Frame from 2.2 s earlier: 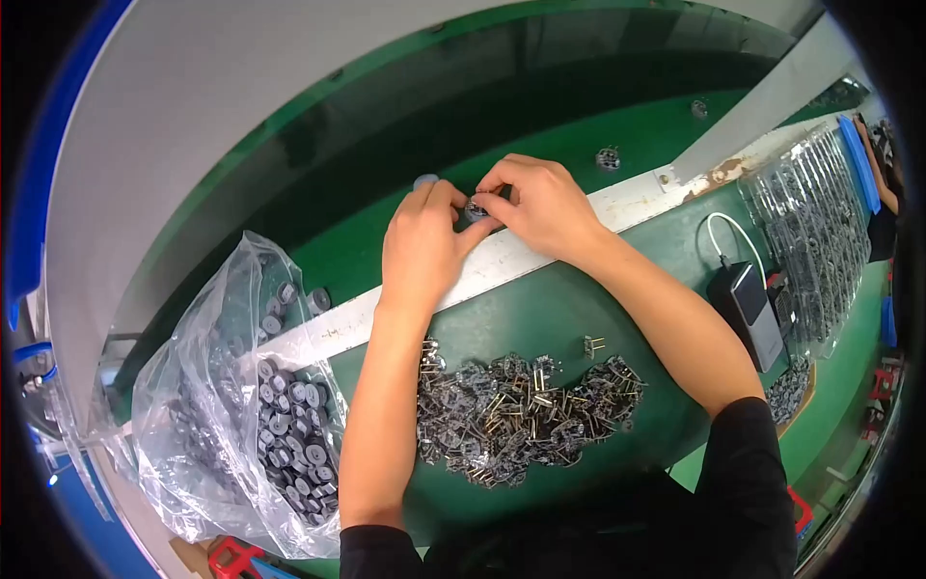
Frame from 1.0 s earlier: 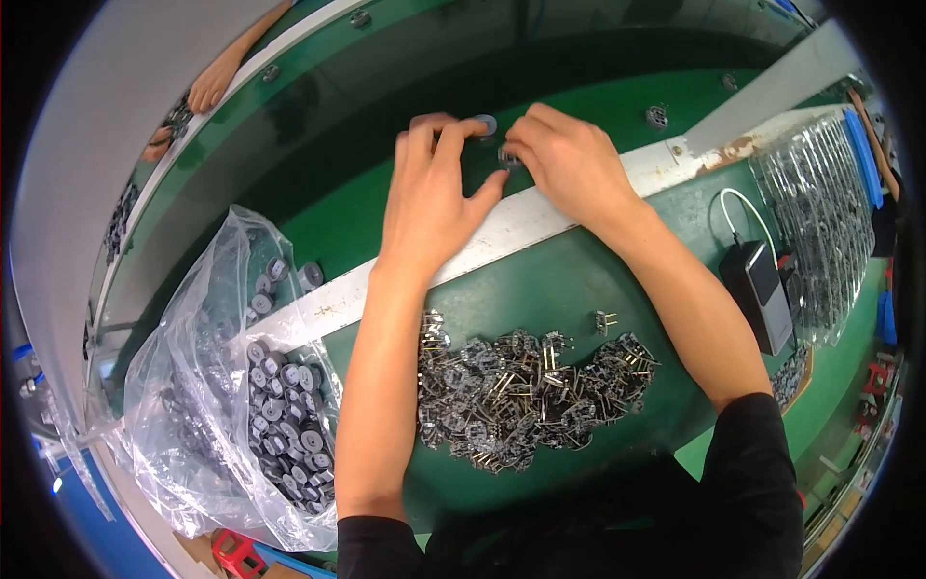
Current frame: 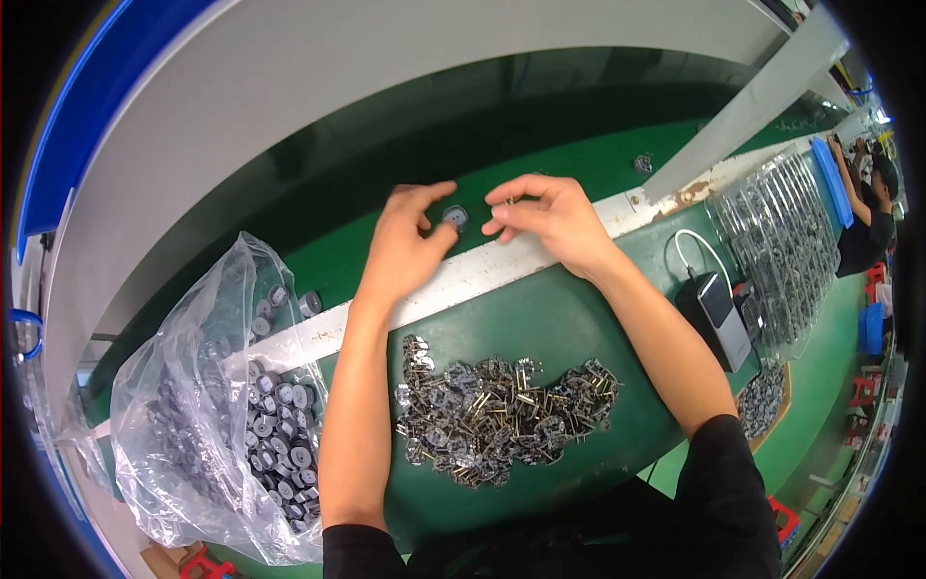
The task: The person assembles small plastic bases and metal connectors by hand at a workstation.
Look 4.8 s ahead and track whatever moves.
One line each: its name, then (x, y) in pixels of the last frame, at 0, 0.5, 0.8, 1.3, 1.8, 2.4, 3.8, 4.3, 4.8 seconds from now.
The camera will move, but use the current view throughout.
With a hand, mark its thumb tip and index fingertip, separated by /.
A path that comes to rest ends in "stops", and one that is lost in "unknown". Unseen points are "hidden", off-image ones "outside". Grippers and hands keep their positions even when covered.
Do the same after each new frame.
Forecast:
gray round plastic base: (456, 217) (452, 211) (437, 225) (547, 163) stops
pronged metal connector: (505, 207) (466, 209) (465, 218) (496, 180) stops
gray round plastic base: (310, 303) (310, 303) (310, 303) (308, 297) (362, 254) (395, 241) (441, 239) (563, 190) (563, 190)
pronged metal connector: hidden hidden hidden (412, 341) (425, 314) (448, 286) (440, 235) (564, 186) (564, 186)
gray round plastic base: hidden hidden hidden hidden hidden hidden hidden (298, 303) (401, 242)
pronged metal connector: hidden hidden hidden hidden hidden hidden hidden (449, 339) (425, 255)
gray round plastic base: hidden hidden hidden hidden hidden hidden hidden (264, 318) (361, 257)
left hand: (446, 223)/(446, 192) (467, 230)/(453, 179) (468, 231)/(460, 181) (294, 291)/(285, 291) (366, 259)/(362, 243) (395, 259)/(382, 234) (296, 243)/(289, 252) (283, 323)/(267, 304) (378, 264)/(366, 240)
right hand: (497, 211)/(485, 208) (474, 204)/(472, 198) (477, 209)/(474, 204) (452, 297)/(431, 289) (438, 319)/(420, 315) (455, 285)/(440, 275) (432, 239)/(414, 220) (433, 341)/(416, 335) (410, 265)/(405, 251)

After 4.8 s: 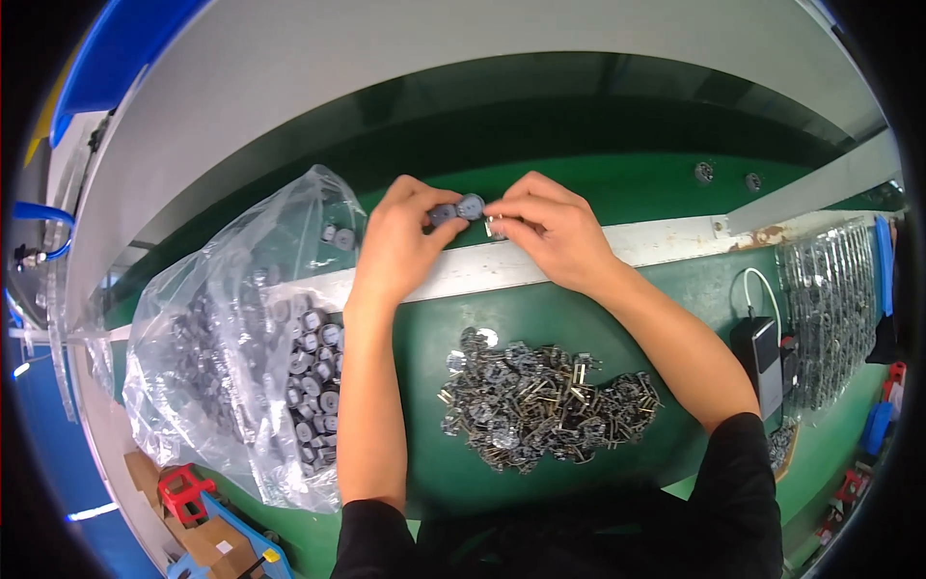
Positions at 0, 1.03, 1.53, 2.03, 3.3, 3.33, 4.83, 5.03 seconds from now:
gray round plastic base: (470, 207) (552, 196) stops
pronged metal connector: (493, 226) (735, 180) stops
gray round plastic base: (443, 214) (439, 204) (440, 214) (473, 218) (587, 189) stops
pronged metal connector: hidden (471, 337) (471, 276) (488, 213) (587, 184) stops
pronged metal connector: hidden hidden hidden hidden hidden hidden (486, 242) (521, 199)
pronged metal connector: hidden hidden hidden hidden hidden hidden (475, 249) (508, 229)
left hand: (457, 225)/(450, 198) (446, 194)/(443, 191) (447, 232)/(452, 202) (502, 234)/(481, 212) (321, 270)/(318, 245) (323, 264)/(320, 242) (459, 194)/(455, 190) (475, 214)/(469, 193)
right hand: (493, 234)/(491, 218) (487, 324)/(477, 298) (482, 285)/(481, 277) (499, 210)/(501, 204) (446, 337)/(448, 324) (450, 336)/(453, 323) (502, 253)/(484, 243) (525, 200)/(507, 190)

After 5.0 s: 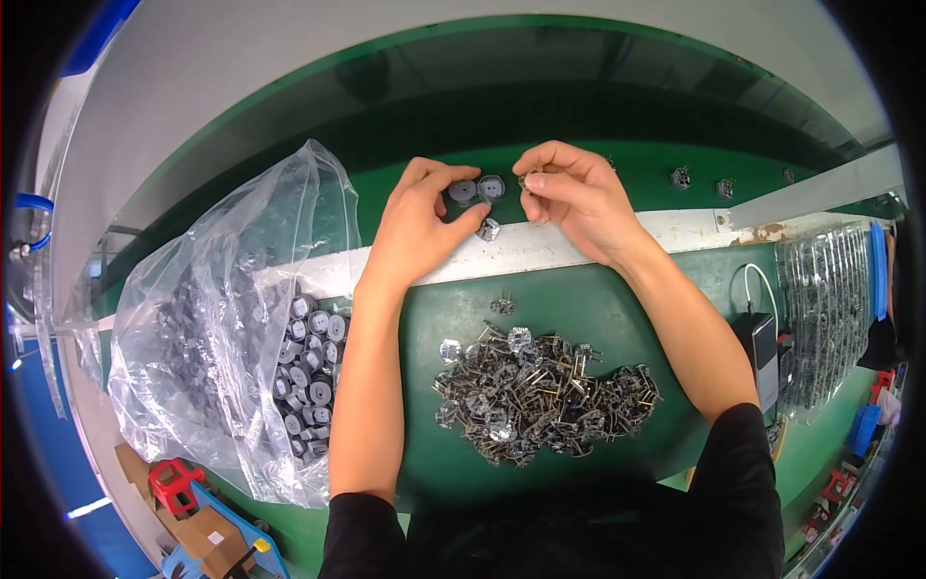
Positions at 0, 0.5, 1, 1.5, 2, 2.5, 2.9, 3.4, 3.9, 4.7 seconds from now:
gray round plastic base: (491, 187) (491, 187) (502, 180) (731, 193) stops
pronged metal connector: (527, 181) (508, 185) (505, 171) (515, 174) stops
gray round plastic base: (463, 190) (485, 194) (483, 186) (488, 186) (484, 184) (494, 187) (490, 200) (493, 201) (500, 198) (517, 201)
pronged metal connector: (489, 229) (489, 229) (489, 229) (537, 188) (519, 192) (563, 146) (492, 193) (492, 197) (499, 194) (511, 199)
left hand: (473, 197)/(467, 174) (486, 211)/(482, 182) (488, 201)/(483, 178) (483, 191)/(479, 179) (483, 194)/(480, 184) (471, 195)/(479, 161) (495, 212)/(481, 186) (500, 215)/(479, 194) (496, 211)/(483, 186) (327, 205)/(322, 204)
right hand: (527, 183)/(508, 172) (517, 178)/(518, 173) (529, 181)/(521, 166) (544, 193)/(522, 174) (550, 200)/(523, 189) (562, 150)/(545, 133) (503, 198)/(505, 188) (507, 193)/(509, 191) (511, 184)/(512, 184) (526, 195)/(526, 168)

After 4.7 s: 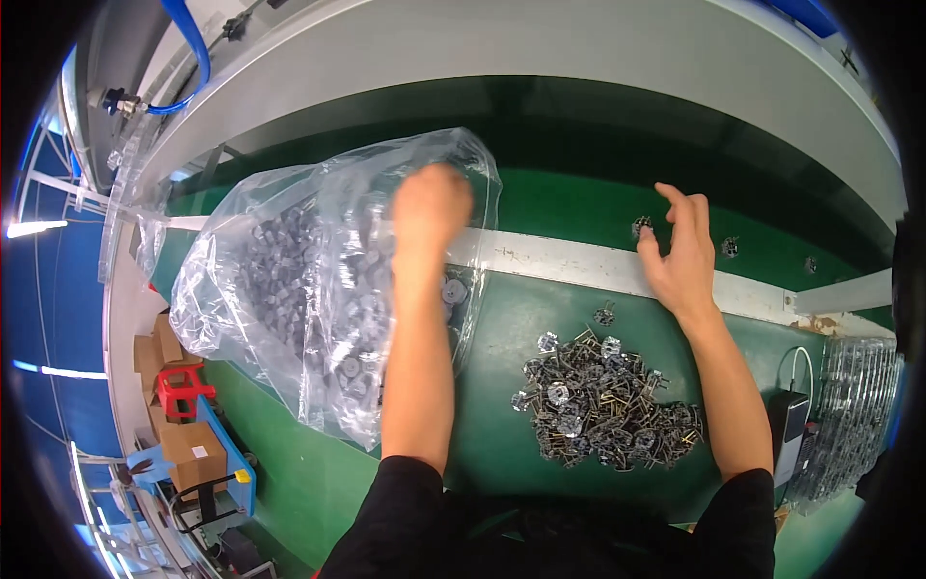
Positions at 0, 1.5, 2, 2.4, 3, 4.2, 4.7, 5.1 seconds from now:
gray round plastic base: (642, 229) (793, 254) stops
pronged metal connector: (642, 224) (795, 251) stops
gray round plastic base: hidden (626, 222) (629, 218) (653, 221) (653, 221) (674, 224) (661, 216) (664, 217)
pronged metal connector: (605, 316) (626, 230) (619, 231) hidden hidden (663, 199) (650, 213) (657, 216)
left hand: (463, 183)/(455, 182) (569, 217)/(584, 215) (578, 227)/(595, 212) (574, 224)/(580, 198) (557, 223)/(568, 196) (646, 230)/(641, 203) (642, 229)/(633, 207) (652, 232)/(643, 209)
right hand: (642, 228)/(647, 206) (617, 234)/(614, 223) (618, 229)/(603, 201) (627, 235)/(602, 205) (650, 220)/(640, 221) (666, 197)/(665, 193) (658, 212)/(661, 208) (664, 211)/(663, 210)

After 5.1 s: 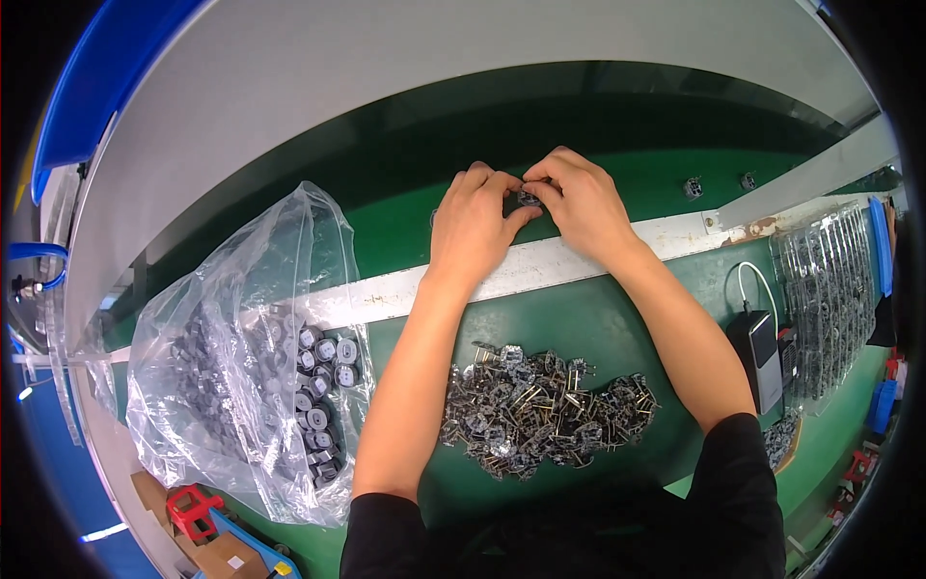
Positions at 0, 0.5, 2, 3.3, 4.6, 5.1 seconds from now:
gray round plastic base: (528, 198) (540, 182) (715, 166) stops
pronged metal connector: (528, 194) (542, 176) (716, 163) stops
gray round plastic base: hidden hidden (507, 204) hidden (660, 162) (660, 162)
pronged metal connector: hidden hidden (506, 200) hidden (661, 159) (661, 159)
gray round plastic base: hidden hidden (481, 214) (458, 201) (512, 206) (555, 191)
pronged metal connector: hidden hidden hidden hidden (514, 201) (555, 188)
clear plastic bag of gray bases: (246, 369) (246, 369) (246, 369) (246, 369) (246, 369) (229, 394)
left hand: (530, 212)/(513, 191) (516, 212)/(496, 190) (507, 217)/(499, 180) (479, 211)/(470, 184) (521, 222)/(503, 198) (349, 286)/(332, 271)
right hand: (535, 185)/(535, 183) (546, 177)/(542, 163) (513, 193)/(511, 187) (516, 214)/(512, 193) (522, 199)/(529, 199) (513, 270)/(502, 245)

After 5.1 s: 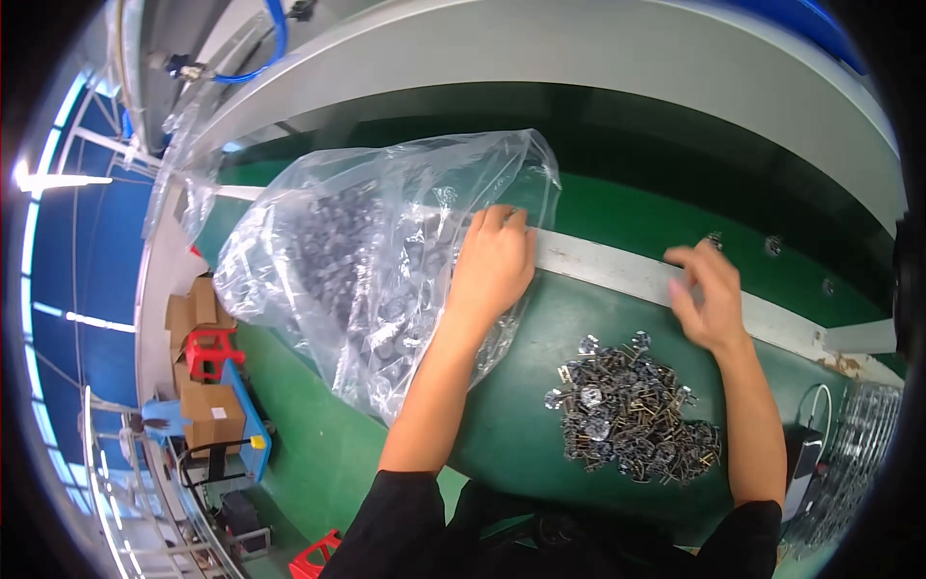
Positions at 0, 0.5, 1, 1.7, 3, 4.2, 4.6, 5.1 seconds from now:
clear plastic bag of gray bases: (383, 261) (380, 241) (359, 235) (379, 249) (371, 257) (362, 246) (402, 261) (407, 258)
left hand: (532, 233)/(520, 213) (421, 173)/(408, 182) (401, 157)/(387, 154) (438, 172)/(411, 168) (394, 160)/(387, 156) (439, 166)/(410, 164) (528, 191)/(516, 186) (656, 228)/(649, 211)
right hand: (674, 288)/(676, 264) (617, 348)/(633, 334) (587, 328)/(607, 317) (614, 326)/(632, 320) (607, 326)/(626, 320) (600, 319)/(619, 312) (613, 335)/(607, 325) (662, 351)/(651, 336)

